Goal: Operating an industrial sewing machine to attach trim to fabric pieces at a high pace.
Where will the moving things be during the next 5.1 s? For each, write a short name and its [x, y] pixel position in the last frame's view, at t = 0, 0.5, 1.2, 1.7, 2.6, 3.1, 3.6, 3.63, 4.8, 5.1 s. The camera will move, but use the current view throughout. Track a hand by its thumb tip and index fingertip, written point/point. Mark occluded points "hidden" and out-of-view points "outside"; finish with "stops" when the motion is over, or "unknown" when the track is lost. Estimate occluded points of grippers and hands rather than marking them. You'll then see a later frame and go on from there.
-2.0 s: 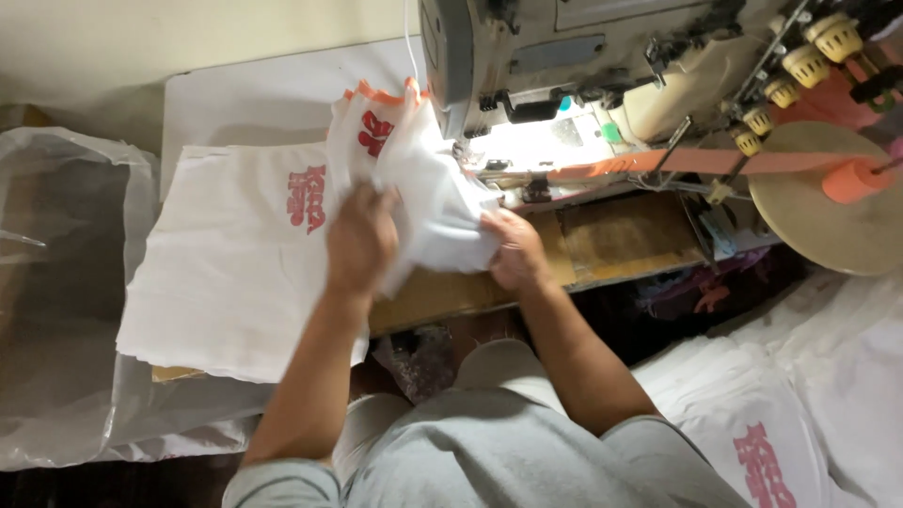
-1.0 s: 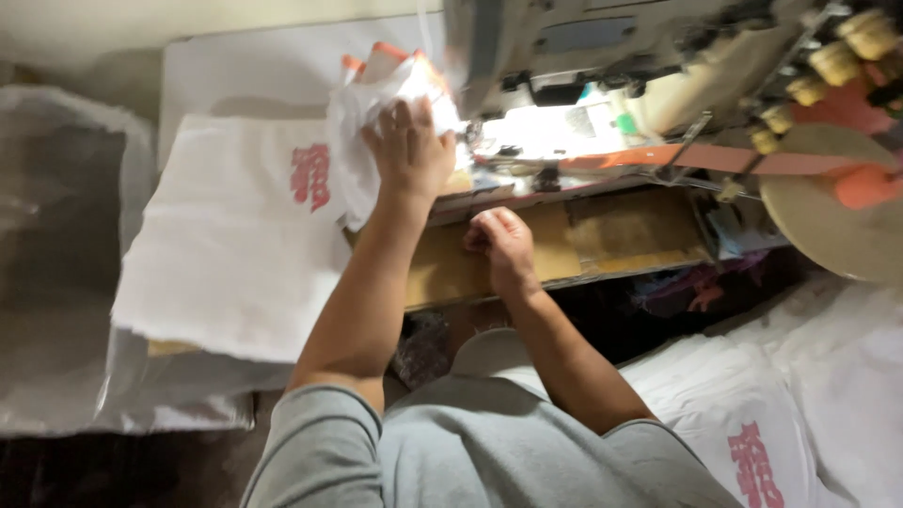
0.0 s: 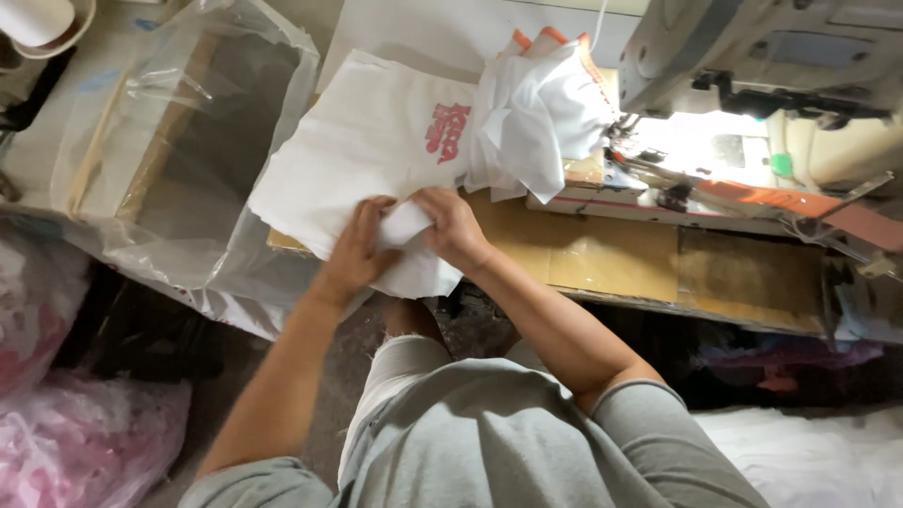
white fabric panel with red print: [370, 176] [490, 368] [502, 197] [506, 193] [566, 200] [558, 183] [546, 168] [545, 169] [555, 163] [563, 162]
left hand: [403, 252]/[394, 202] [447, 284]/[432, 282] [592, 211]/[604, 173] [608, 196]/[616, 157] [524, 252]/[535, 249] [586, 155]/[595, 146] [600, 172]/[608, 141] [599, 167]/[608, 136] [596, 186]/[616, 176] [571, 199]/[586, 197]
right hand: [429, 226]/[403, 205] [598, 209]/[598, 215] [564, 236]/[563, 232] [583, 224]/[579, 217] [603, 225]/[603, 241] [579, 199]/[582, 197] [597, 195]/[590, 202] [599, 196]/[590, 205] [578, 224]/[569, 229] [597, 205]/[601, 226]

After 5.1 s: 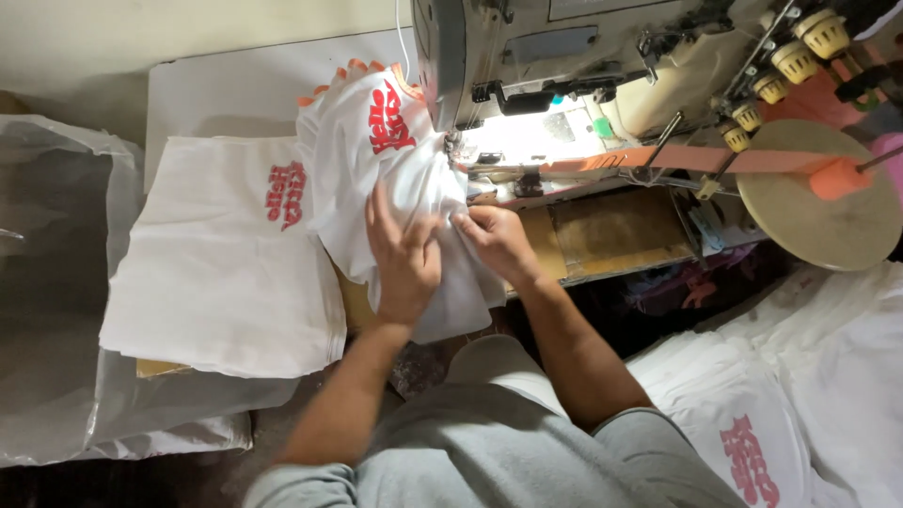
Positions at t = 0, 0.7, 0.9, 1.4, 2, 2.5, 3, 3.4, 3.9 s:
white fabric panel with red print: [398, 198] [396, 168] [381, 159] [367, 151] [356, 125] stops
white fabric panel with red print: [223, 257] [223, 257] [223, 257] [223, 257] [197, 273] [202, 290] [354, 344] [343, 287] [357, 269]
left hand: [424, 226]/[436, 220] [393, 136]/[372, 107] [441, 209]/[454, 185] [437, 171]/[417, 135] [298, 335]/[293, 324] [203, 334]/[202, 306] [352, 246]/[363, 201] [455, 228]/[454, 191] [460, 217]/[472, 197]
right hand: [457, 218]/[469, 236] [437, 215]/[445, 206] [439, 222]/[441, 219] [461, 217]/[456, 224] [425, 252]/[421, 251] [299, 296]/[277, 299] [456, 198]/[448, 205] [452, 246]/[449, 251] [438, 232]/[445, 221]

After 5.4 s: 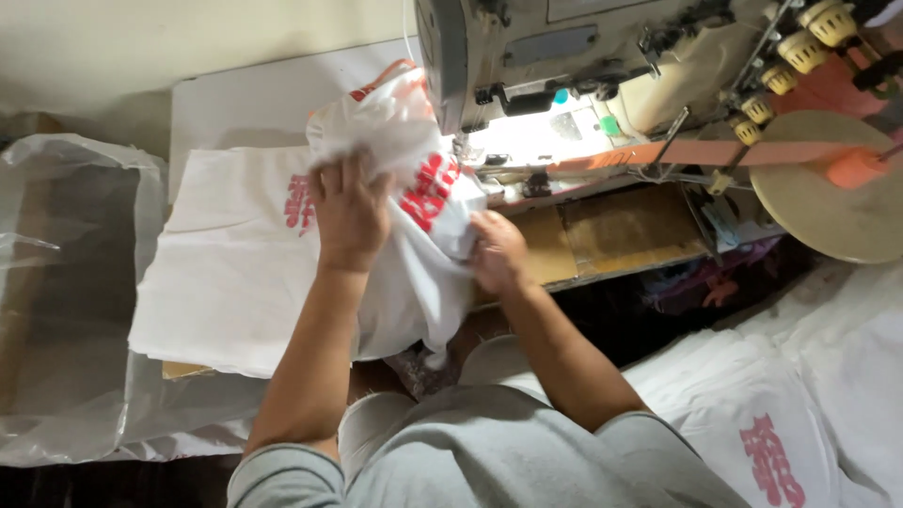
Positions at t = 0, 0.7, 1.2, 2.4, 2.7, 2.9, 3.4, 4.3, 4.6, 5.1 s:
white fabric panel with red print: [412, 233] [399, 212] [393, 216] [421, 227] [425, 237] [421, 238] [404, 180] [349, 149] [350, 136] [350, 136]
white fabric panel with red print: [226, 261] [226, 261] [226, 261] [226, 261] [226, 261] [226, 261] [226, 261] [226, 261] [222, 273] [228, 280]
left hand: [394, 185]/[392, 178] [450, 191]/[438, 160] [452, 200]/[454, 186] [424, 309]/[423, 297] [405, 317]/[416, 293] [391, 309]/[410, 284] [405, 170]/[414, 160] [413, 149]/[385, 118] [309, 303]/[306, 302] [258, 338]/[241, 306]
right hand: [470, 215]/[469, 216] [471, 218]/[462, 232] [462, 224]/[458, 222] [478, 230]/[469, 225] [474, 237]/[472, 232] [497, 254]/[495, 249] [461, 231]/[458, 227] [469, 233]/[465, 249] [476, 242]/[471, 251] [297, 310]/[288, 306]

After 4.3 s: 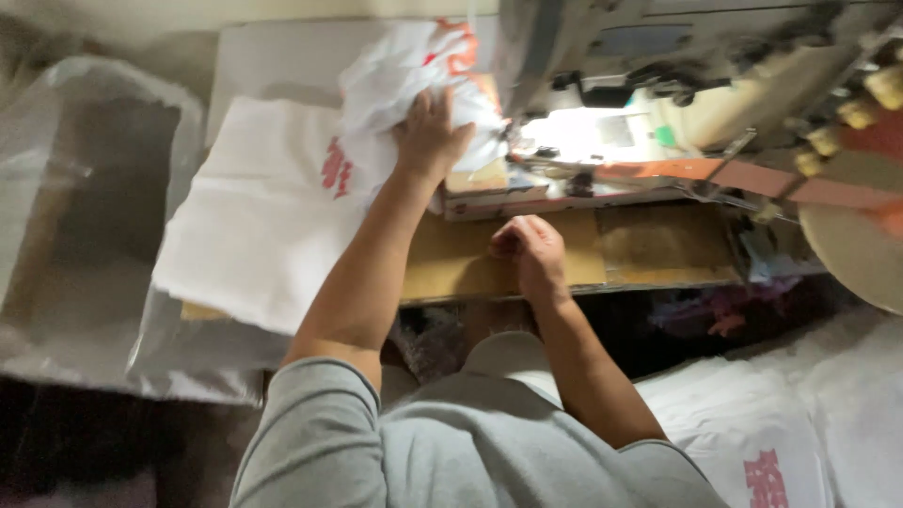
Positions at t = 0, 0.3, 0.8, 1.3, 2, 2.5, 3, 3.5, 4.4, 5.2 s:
white fabric panel with red print: [412, 113] [422, 97] stops
white fabric panel with red print: [261, 219] [269, 217] [274, 224] [417, 292] [409, 251] [418, 233] [449, 223] [480, 241] [472, 241] [451, 192]
left hand: [468, 125]/[444, 88] [340, 263]/[337, 262] [285, 290]/[274, 256] [384, 190]/[386, 177] [506, 198]/[507, 165] [517, 207]/[530, 184] [518, 200]/[527, 183] [441, 302]/[453, 289] [429, 273]/[452, 262] [501, 183]/[499, 147]
right hand: [513, 219]/[506, 235] [516, 230]/[510, 238] [332, 269]/[324, 263] [517, 196]/[501, 193] [504, 210]/[497, 213] [515, 201]/[511, 203] [501, 238]/[505, 238] [558, 229]/[545, 233] [540, 235]/[534, 229] [508, 198]/[504, 196]

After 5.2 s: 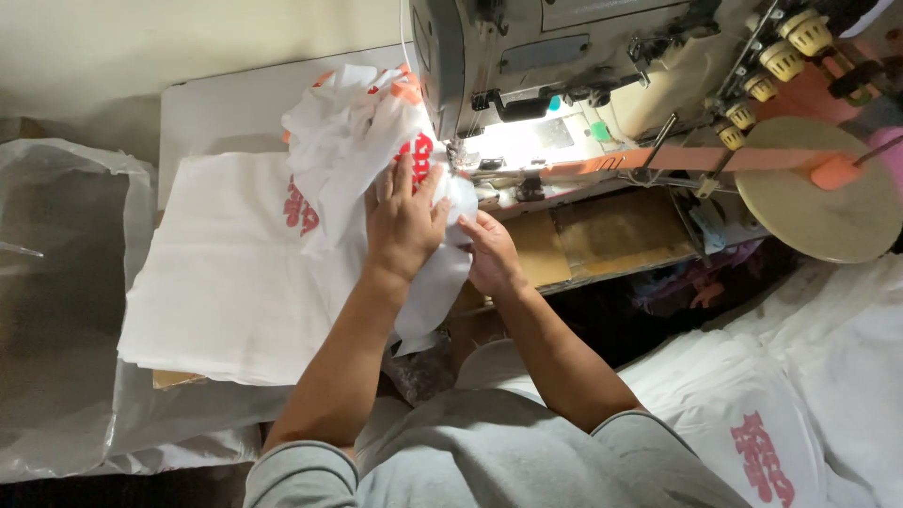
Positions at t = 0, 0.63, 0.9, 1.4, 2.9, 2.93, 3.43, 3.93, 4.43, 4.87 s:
white fabric panel with red print: [402, 219] [391, 212] [392, 212] [404, 211] [385, 178] [384, 177] [355, 155] [336, 144] stops
white fabric panel with red print: [226, 268] [226, 268] [226, 268] [226, 268] [226, 268] [226, 268] [226, 268] [174, 296] [152, 330] [311, 441]
left hand: [446, 202]/[438, 169] [457, 229]/[467, 200] [462, 214]/[463, 182] [453, 214]/[464, 200] [446, 222]/[453, 193] [446, 221]/[451, 189] [438, 151]/[407, 122] [319, 323]/[315, 317] [232, 348]/[228, 314] [311, 355]/[321, 321]
right hand: [458, 215]/[454, 214] [452, 235]/[449, 232] [456, 227]/[451, 226] [456, 225]/[452, 229] [447, 231]/[448, 227] [447, 229]/[447, 224] [459, 233]/[459, 247] [433, 254]/[433, 255] [308, 307]/[269, 303] [433, 235]/[420, 224]

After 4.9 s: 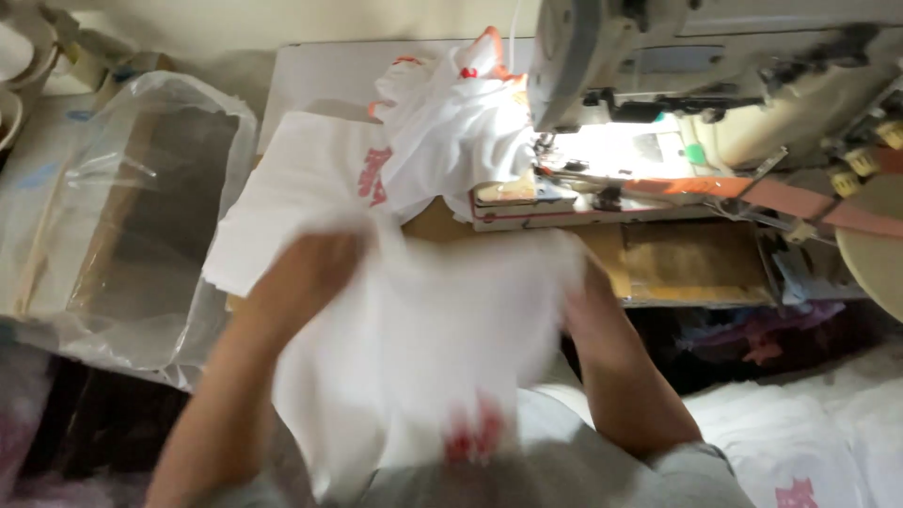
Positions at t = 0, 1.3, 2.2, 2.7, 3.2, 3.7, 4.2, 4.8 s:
white fabric panel with red print: [423, 353] [493, 243] [523, 244] [500, 215] [487, 205] [491, 200] [498, 204] [505, 214]
left hand: [378, 306]/[393, 277] [538, 206]/[544, 188] [463, 302]/[486, 288] [526, 219]/[545, 196] [519, 179]/[519, 150] [535, 221]/[550, 194] [519, 175]/[519, 149] [478, 284]/[478, 278]
right hand: [505, 222]/[494, 209] [534, 223]/[531, 225] [545, 246]/[546, 245] [516, 212]/[520, 212] [535, 207]/[521, 212] [522, 228]/[519, 226] [516, 228]/[515, 230] [536, 228]/[538, 234]

